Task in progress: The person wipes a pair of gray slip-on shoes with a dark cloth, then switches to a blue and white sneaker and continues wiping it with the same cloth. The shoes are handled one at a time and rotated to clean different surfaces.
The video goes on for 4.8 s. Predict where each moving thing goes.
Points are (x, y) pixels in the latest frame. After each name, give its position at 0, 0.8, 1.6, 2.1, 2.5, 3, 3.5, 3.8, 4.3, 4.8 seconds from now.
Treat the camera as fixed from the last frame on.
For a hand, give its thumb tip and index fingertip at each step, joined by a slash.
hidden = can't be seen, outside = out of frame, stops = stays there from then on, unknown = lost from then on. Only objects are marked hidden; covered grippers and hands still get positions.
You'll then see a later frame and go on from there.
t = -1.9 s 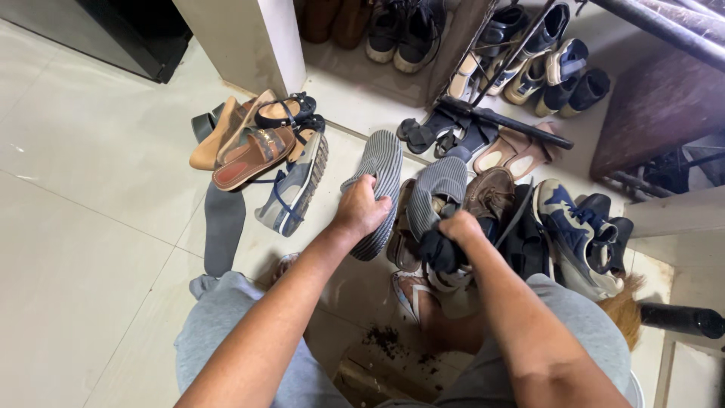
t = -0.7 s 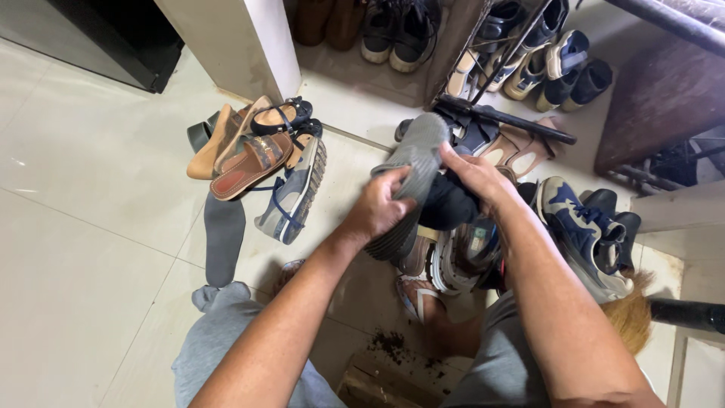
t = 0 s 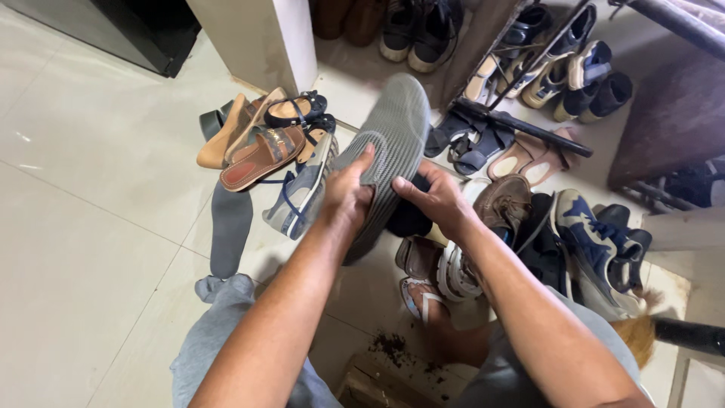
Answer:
gray striped slip-on shoe: (383, 159) (347, 172) (377, 180) (385, 179) (394, 174) (391, 181) (389, 188) (404, 183) (390, 166) (366, 178)
dark cloth: (410, 210) (379, 268) (457, 289) (442, 288) (463, 256) (424, 177) (402, 183) (450, 139) (449, 126) (407, 162)
left hand: (369, 151)/(381, 157) (357, 161)/(367, 170) (390, 159)/(406, 157) (400, 160)/(418, 162) (374, 149)/(408, 148) (413, 161)/(440, 163) (369, 148)/(415, 151) (410, 164)/(429, 170) (368, 146)/(406, 140) (401, 159)/(411, 179)
right hand: (401, 184)/(394, 174) (372, 264)/(371, 254) (455, 262)/(456, 256) (436, 277)/(436, 261) (459, 228)/(447, 223) (414, 188)/(419, 151) (398, 188)/(396, 171) (450, 139)/(453, 123) (438, 141)/(460, 99) (418, 175)/(413, 157)

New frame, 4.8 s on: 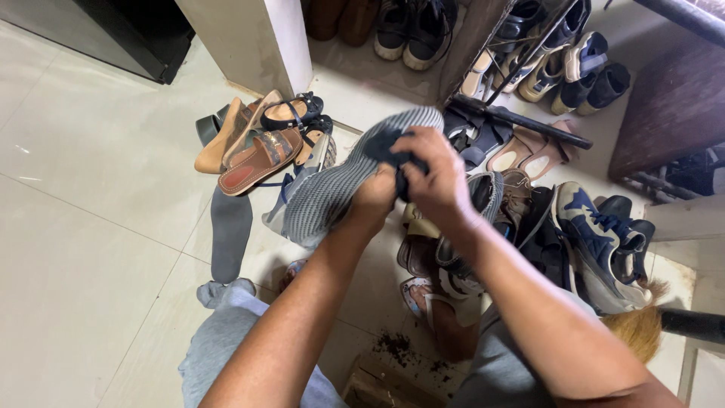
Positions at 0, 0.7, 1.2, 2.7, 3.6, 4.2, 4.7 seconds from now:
gray striped slip-on shoe: (357, 172) (351, 194) (348, 192) (361, 178) (360, 177) (382, 174) (385, 172)
dark cloth: (397, 153) (402, 140) (414, 138) (437, 127) (395, 154) (474, 135) (462, 113)
left hand: (391, 152)/(402, 171) (404, 183)/(402, 177) (406, 185)/(406, 174) (363, 137)/(408, 136) (366, 145)/(401, 139) (342, 132)/(402, 138) (384, 146)/(415, 145)
right hand: (409, 166)/(402, 148) (428, 168)/(405, 148) (437, 151)/(417, 131) (451, 141)/(442, 127) (420, 169)/(408, 164) (470, 117)/(477, 102) (464, 118)/(477, 83)

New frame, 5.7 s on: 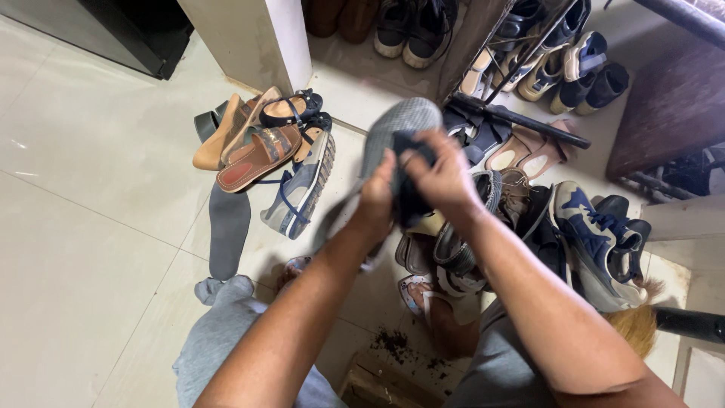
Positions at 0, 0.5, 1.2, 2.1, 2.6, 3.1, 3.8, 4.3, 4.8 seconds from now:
gray striped slip-on shoe: (383, 176) (381, 175) (400, 170) (386, 167) (392, 181) (372, 172) (334, 169) (360, 183) (375, 184)
dark cloth: (413, 172) (402, 160) (471, 134) (439, 137) (441, 141) (423, 156) (384, 188) (398, 161) (419, 146)
left hand: (388, 151)/(419, 155) (385, 153)/(413, 154) (346, 127)/(417, 129) (391, 157)/(415, 158) (454, 198)/(434, 171) (386, 153)/(409, 153) (357, 144)/(371, 168) (392, 167)/(397, 163) (406, 183)/(400, 194)
right hand: (407, 157)/(413, 144) (403, 165)/(410, 146) (456, 125)/(463, 107) (441, 140)/(453, 117) (435, 126)/(444, 115) (421, 144)/(430, 124) (383, 192)/(388, 178) (400, 166)/(408, 143) (420, 148)/(428, 121)

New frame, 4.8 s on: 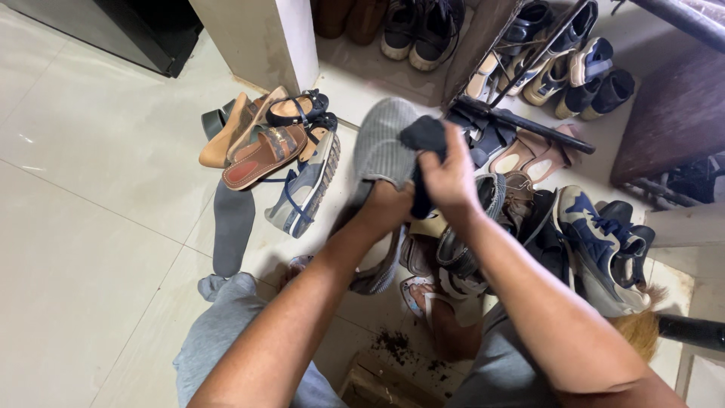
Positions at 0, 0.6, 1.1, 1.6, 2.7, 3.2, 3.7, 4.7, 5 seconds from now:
gray striped slip-on shoe: (379, 185) (354, 170) (374, 168) (372, 165) (365, 157) (355, 160) (335, 163) (319, 154) (321, 167)
dark cloth: (425, 147) (390, 181) (407, 160) (402, 162) (439, 163) (445, 146) (395, 141) (424, 132) (393, 141)
left hand: (410, 184)/(404, 195) (352, 134)/(395, 152) (375, 146)/(407, 148) (375, 141)/(409, 144) (396, 154)/(450, 178) (402, 147)/(452, 179) (358, 132)/(385, 113) (354, 129)/(389, 113) (363, 131)/(408, 122)
right hand: (426, 149)/(434, 123) (388, 187)/(393, 171) (413, 171)/(417, 139) (410, 169)/(414, 142) (439, 160)/(430, 134) (449, 142)/(443, 107) (423, 163)/(417, 134) (439, 157)/(429, 132) (415, 173)/(403, 152)

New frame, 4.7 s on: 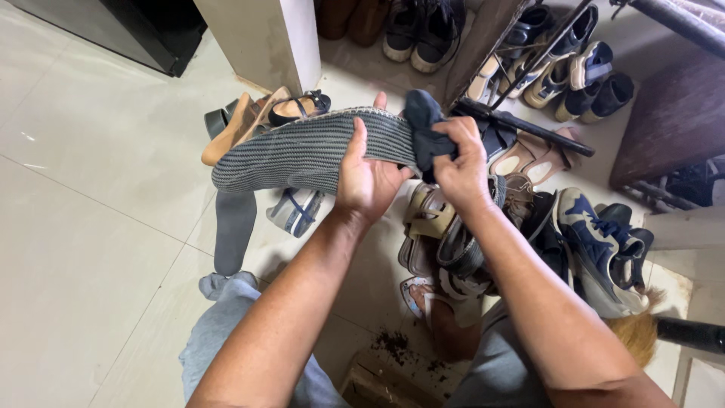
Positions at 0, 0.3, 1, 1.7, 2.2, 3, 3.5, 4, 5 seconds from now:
gray striped slip-on shoe: (323, 153) (324, 166) (343, 157) (354, 156) (359, 146) (388, 133) (387, 165) (371, 143) (364, 137)
dark cloth: (426, 133) (396, 140) (404, 144) (427, 138) (433, 141) (450, 125) (429, 149) (405, 139) (412, 143)
left hand: (358, 129)/(392, 114) (366, 131)/(411, 123) (375, 129)/(411, 125) (376, 135)/(404, 122) (371, 130)/(408, 125) (357, 111)/(398, 110) (402, 137)/(449, 155) (369, 129)/(414, 126) (365, 126)/(407, 126)
right hand: (441, 157)/(431, 132) (417, 172)/(405, 152) (414, 175)/(410, 157) (440, 156)/(432, 138) (443, 158)/(432, 139) (463, 147)/(457, 109) (420, 161)/(415, 125) (407, 153)/(414, 123) (406, 156)/(415, 130)

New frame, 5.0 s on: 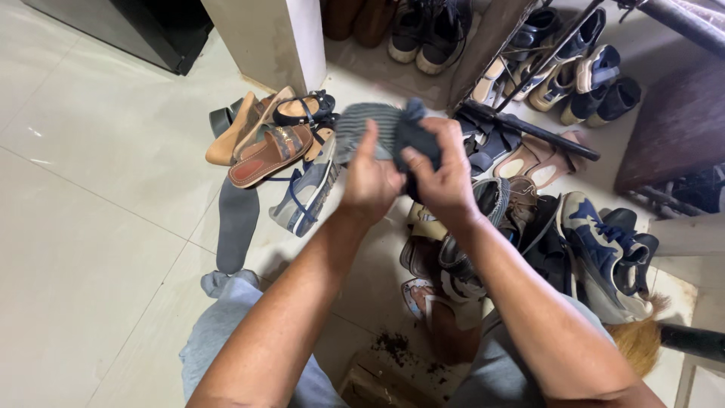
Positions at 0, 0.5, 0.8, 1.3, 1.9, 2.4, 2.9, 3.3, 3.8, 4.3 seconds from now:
gray striped slip-on shoe: (368, 136) (371, 124) (388, 134) (391, 160) (365, 149) (369, 156) (369, 156) (358, 141) (376, 151) (373, 142)
dark cloth: (416, 143) (451, 150) (449, 166) (450, 165) (401, 155) (413, 146) (405, 139) (452, 136) (406, 143) (398, 152)
left hand: (369, 124)/(411, 125) (344, 99)/(383, 86) (372, 107)/(416, 112) (432, 198)/(435, 178) (415, 173)/(426, 158) (408, 173)/(416, 188) (382, 134)/(421, 133) (336, 118)/(397, 131) (356, 122)/(408, 119) (352, 122)/(397, 123)
right hand: (409, 156)/(419, 130) (442, 145)/(454, 124) (445, 164)/(443, 115) (445, 169)/(436, 122) (416, 178)/(406, 141) (419, 169)/(416, 130) (414, 160)/(406, 136) (458, 146)/(454, 118) (415, 169)/(402, 151) (407, 178)/(392, 162)

